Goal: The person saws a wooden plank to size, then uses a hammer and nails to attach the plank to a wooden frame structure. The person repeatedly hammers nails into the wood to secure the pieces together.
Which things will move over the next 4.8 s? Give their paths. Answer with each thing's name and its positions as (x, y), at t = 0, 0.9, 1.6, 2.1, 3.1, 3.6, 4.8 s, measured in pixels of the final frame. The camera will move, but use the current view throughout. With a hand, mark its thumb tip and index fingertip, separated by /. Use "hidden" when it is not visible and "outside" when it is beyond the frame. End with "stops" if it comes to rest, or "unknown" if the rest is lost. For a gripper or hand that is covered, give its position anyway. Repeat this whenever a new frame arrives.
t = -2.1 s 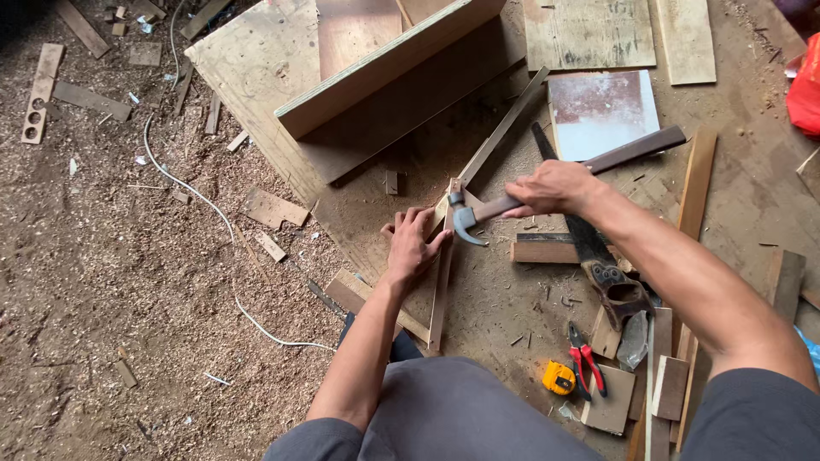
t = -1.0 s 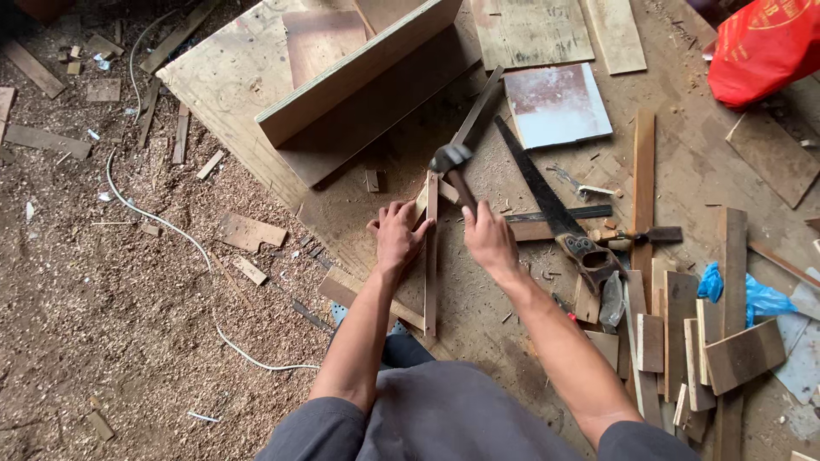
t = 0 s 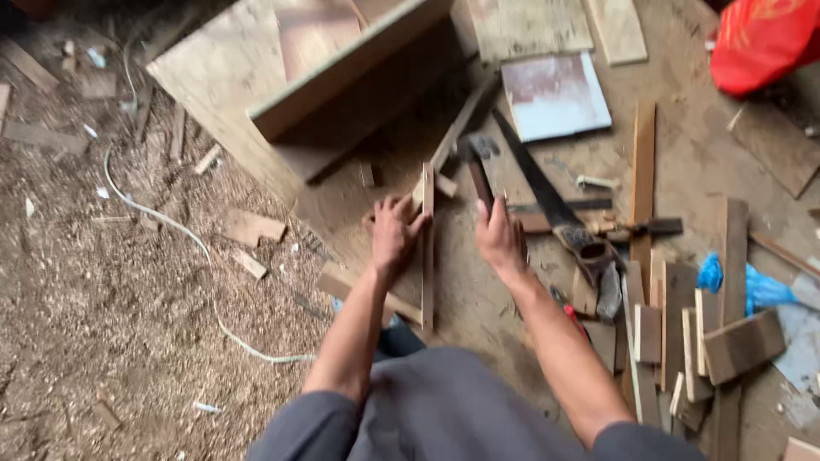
claw hammer: (486, 192) (466, 205) (457, 213) (471, 301) (461, 324) (464, 325) (535, 392)
frame of thin wooden strips: (429, 177) (429, 181) (428, 183) (401, 179) (440, 185) (435, 194) (431, 202)
left hand: (430, 225)/(412, 206) (430, 222)/(409, 202) (427, 222)/(407, 202) (413, 210)/(382, 191) (437, 196)/(430, 183) (427, 194)/(419, 192) (478, 311)/(481, 299)
right hand: (480, 213)/(496, 205) (468, 216)/(471, 227) (456, 221)/(462, 219) (464, 301)/(473, 307) (446, 313)/(468, 311) (451, 320)/(469, 317) (517, 380)/(535, 380)

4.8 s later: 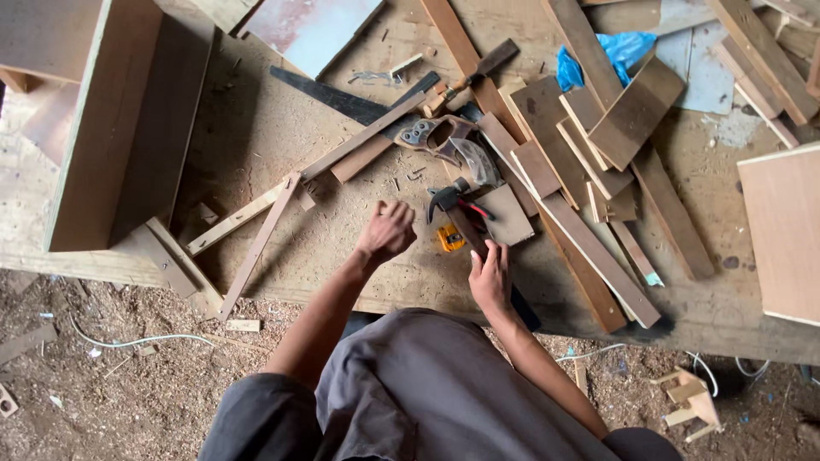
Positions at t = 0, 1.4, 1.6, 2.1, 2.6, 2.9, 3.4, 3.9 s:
claw hammer: (482, 251) (506, 258) (506, 258) (506, 258) (472, 214) (480, 217) (435, 192) (351, 203)
frame of thin wooden strips: (292, 183) (298, 180) (293, 169) (312, 175) (315, 186) (303, 193) (306, 187) (313, 194)
hand saw: (372, 114) (372, 114) (340, 93) (387, 37) (403, 55) stops
short reddish-brown plank: (363, 156) (412, 122) (343, 110) (369, 46) stops
left hand: (411, 227)/(406, 216) (299, 179)/(299, 181) (296, 170)/(294, 171) (314, 175)/(307, 170) (316, 184)/(309, 184) (286, 174)/(294, 180) (292, 192)/(292, 187) (299, 199)/(298, 196)
right hand: (474, 252)/(487, 240) (368, 144)/(372, 136) (366, 126)/(386, 110) (391, 54)/(413, 37) (419, 169)/(432, 163) (437, 204)/(446, 182) (419, 177)/(423, 167) (344, 195)/(346, 194)

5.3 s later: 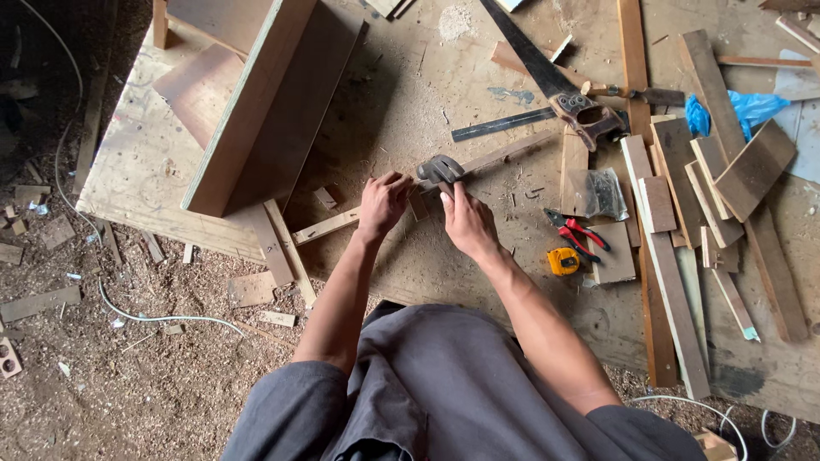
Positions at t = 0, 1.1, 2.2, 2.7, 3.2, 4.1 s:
claw hammer: (457, 202) (447, 192) (456, 215) (456, 215) (458, 223) (443, 203)
frame of thin wooden strips: (416, 187) (416, 187) (411, 208) (420, 211) (415, 213) (411, 202)
left hand: (409, 188)/(410, 179) (408, 193)/(411, 181) (375, 239)/(373, 229) (377, 243)/(377, 230) (391, 247)/(384, 232) (386, 239)/(375, 224)
right hand: (444, 195)/(445, 188) (436, 188)/(434, 175) (452, 215)/(453, 217) (454, 217)/(454, 203) (458, 224)/(460, 221) (441, 200)/(444, 193)

